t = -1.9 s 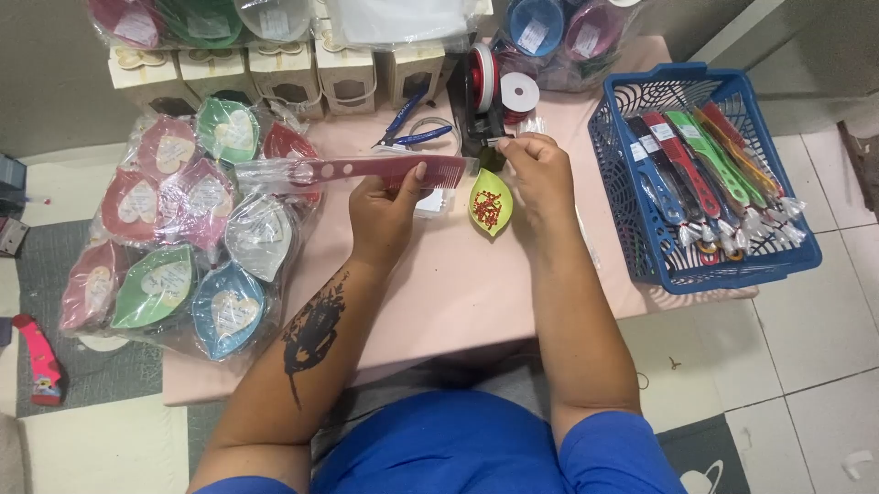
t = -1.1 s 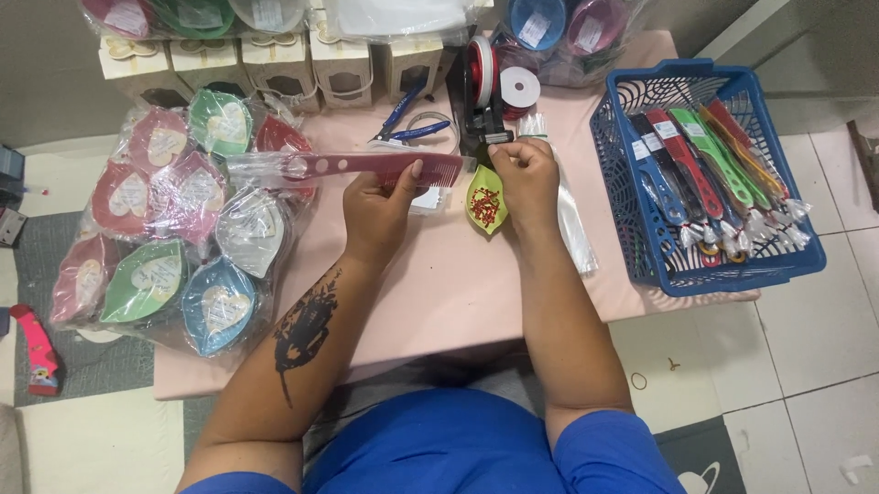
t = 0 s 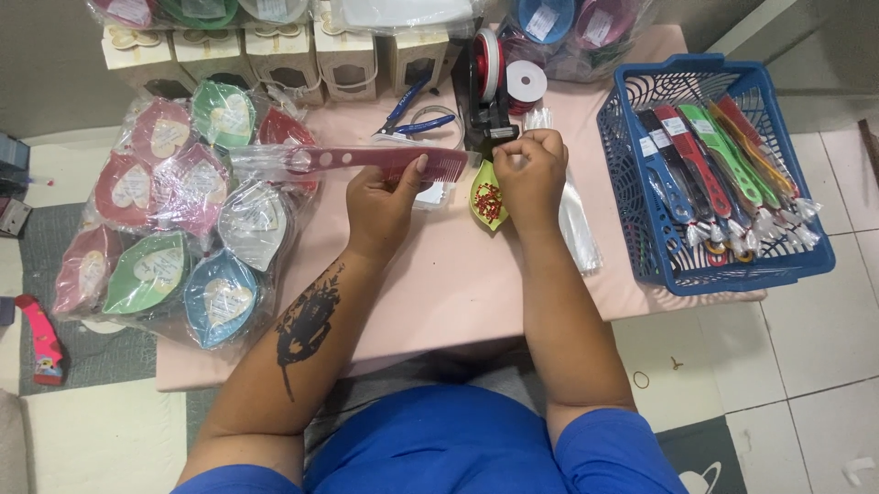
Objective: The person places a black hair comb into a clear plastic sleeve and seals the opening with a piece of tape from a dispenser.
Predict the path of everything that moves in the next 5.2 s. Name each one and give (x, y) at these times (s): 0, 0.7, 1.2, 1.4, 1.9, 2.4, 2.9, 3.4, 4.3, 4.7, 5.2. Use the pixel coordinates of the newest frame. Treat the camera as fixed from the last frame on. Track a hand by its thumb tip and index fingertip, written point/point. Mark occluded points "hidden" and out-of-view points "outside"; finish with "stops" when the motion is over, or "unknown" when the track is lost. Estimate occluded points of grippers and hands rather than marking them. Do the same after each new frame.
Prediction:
red comb in clear plastic sleeve: (376, 162) (369, 157) (381, 165) (383, 168) (392, 177) (388, 171) (395, 183) (461, 204) (363, 128) (354, 143) (347, 144)
piece of clear tape: (499, 143) (449, 164) (435, 166) (436, 165) (445, 160) hidden hidden hidden hidden hidden hidden
left hand: (425, 161)/(419, 156) (413, 151)/(411, 151) (423, 158)/(423, 154) (422, 160)/(423, 157) (439, 161)/(437, 160) (427, 165)/(428, 164) (433, 168)/(439, 155) (466, 202)/(467, 204) (375, 127)/(377, 126) (428, 152)/(420, 145) (427, 154)/(417, 150)
right hand: (498, 154)/(503, 153) (451, 169)/(455, 164) (437, 171)/(452, 148) (443, 168)/(465, 151) (452, 161)/(475, 154) (444, 162)/(474, 157) (464, 157)/(464, 142) (492, 145)/(489, 142) (425, 194)/(430, 165) (441, 178)/(446, 157) (443, 177)/(447, 154)

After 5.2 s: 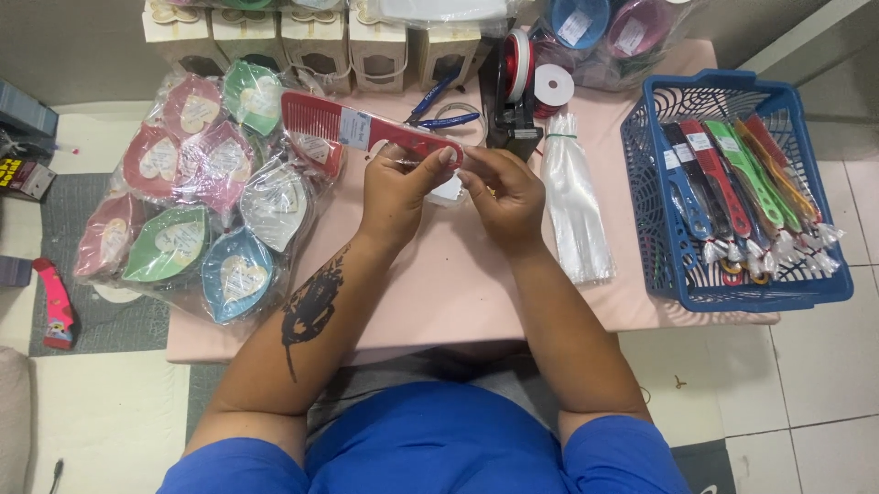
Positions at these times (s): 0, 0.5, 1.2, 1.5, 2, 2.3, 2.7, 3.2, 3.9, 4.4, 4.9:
left hand: (451, 149)/(441, 145) (465, 152)/(453, 150) (469, 166)/(457, 160) (463, 161)/(447, 163) (461, 164)/(452, 168) (466, 162)/(454, 163) (465, 157)/(455, 156) (458, 155)/(448, 152) (467, 160)/(457, 157) (466, 171)/(458, 138) (454, 158)/(455, 141)
right hand: (465, 173)/(471, 150) (469, 164)/(470, 153) (469, 169)/(464, 174) (458, 180)/(460, 169) (467, 182)/(471, 170) (467, 179)/(469, 169) (464, 166)/(469, 159) (457, 179)/(462, 159) (468, 170)/(466, 169) (476, 170)/(474, 169) (471, 167)/(474, 166)

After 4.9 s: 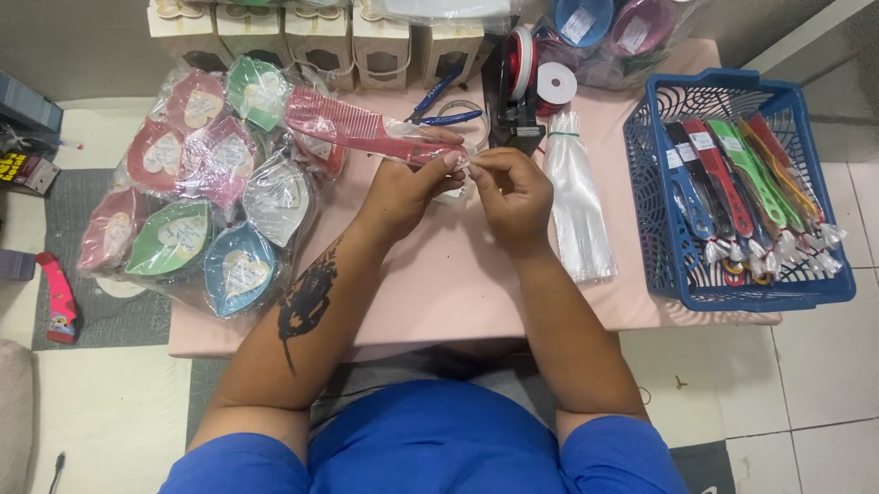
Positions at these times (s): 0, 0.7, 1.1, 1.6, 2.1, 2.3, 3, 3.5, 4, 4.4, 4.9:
red comb in clear plastic sleeve: (374, 133) (376, 135) (397, 166) (332, 195) (380, 233) (372, 230) (344, 220) (400, 249) (410, 253) (414, 256) (407, 253)
left hand: (457, 153)/(458, 137) (460, 159)/(461, 138) (478, 225)/(491, 234) (453, 181)/(458, 164) (467, 188)/(467, 187) (469, 189)/(459, 184) (471, 203)/(469, 189) (472, 197)/(476, 197) (478, 197)/(482, 193) (483, 194)/(486, 196) (469, 182)/(470, 186)
right hand: (474, 163)/(477, 162) (480, 161)/(479, 158) (492, 160)/(488, 159) (481, 169)/(478, 171) (481, 174)/(481, 178) (482, 174)/(483, 177) (478, 182)/(474, 183) (486, 177)/(481, 176) (488, 178)/(486, 167) (495, 181)/(496, 164) (533, 188)/(526, 182)

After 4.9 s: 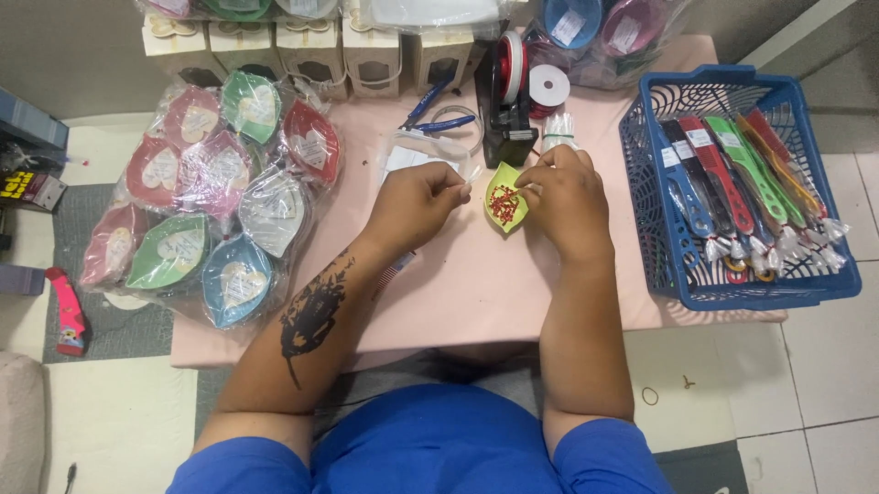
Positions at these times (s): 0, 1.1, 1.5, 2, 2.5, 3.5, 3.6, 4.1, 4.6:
small red twist tie: hidden (515, 193) (484, 180) (484, 176) (474, 185) (470, 191) stops
right hand: (528, 192)/(520, 186) (514, 190)/(516, 185) (484, 184)/(483, 177) (486, 184)/(490, 175) (478, 194)/(489, 164) (471, 197)/(476, 169) (472, 192)/(477, 166) (472, 192)/(475, 158) (465, 188)/(471, 165)

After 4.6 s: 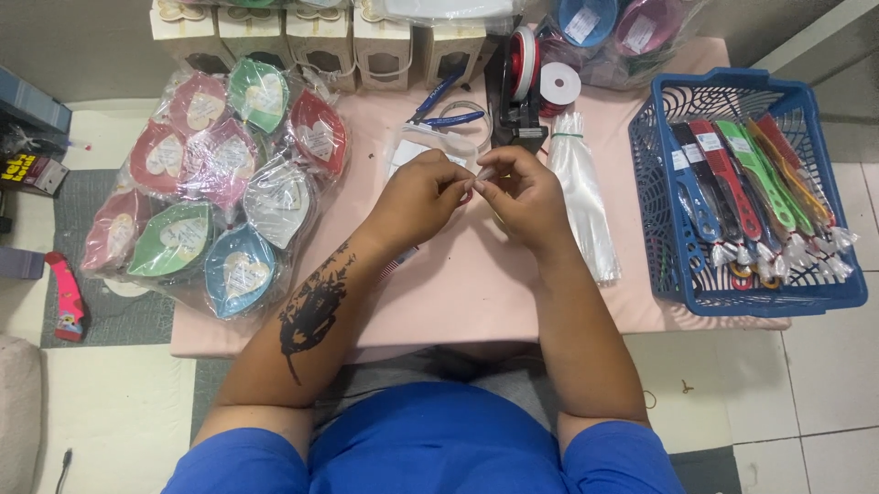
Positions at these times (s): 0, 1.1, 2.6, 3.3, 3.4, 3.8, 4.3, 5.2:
red comb in clear plastic sleeve: (405, 255) hidden hidden (409, 248) (407, 248) (404, 250) (401, 252) (352, 240)
left hand: (466, 182)/(474, 182) (474, 181)/(484, 169) (472, 175)/(483, 162) (478, 183)/(480, 175) (478, 183)/(480, 174) (476, 189)/(479, 181) (473, 187)/(475, 181) (470, 174)/(474, 171)
right hand: (473, 184)/(480, 160) (484, 182)/(495, 169) (487, 176)/(499, 166) (479, 180)/(488, 173) stops

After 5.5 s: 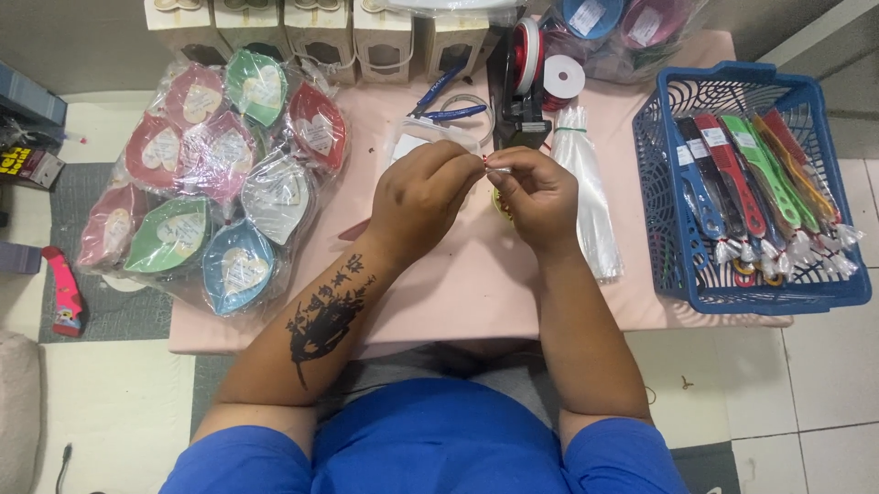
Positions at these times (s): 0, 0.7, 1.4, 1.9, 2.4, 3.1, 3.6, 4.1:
red comb in clear plastic sleeve: (356, 231) hidden hidden (407, 241) (421, 250) (403, 274) (416, 266) (416, 262)
small red twist tie: (485, 161) (482, 171) (487, 171) (482, 171) (482, 181) stops
left hand: (479, 161)/(480, 162) (477, 175)/(485, 162) (477, 177)/(478, 173) (479, 175)/(482, 172) (475, 187)/(478, 179) (475, 183)/(466, 188) stops
right hand: (491, 173)/(493, 165) (487, 177)/(491, 175) (491, 170)/(493, 168) (487, 170)/(491, 165) (483, 174)/(488, 173) stops

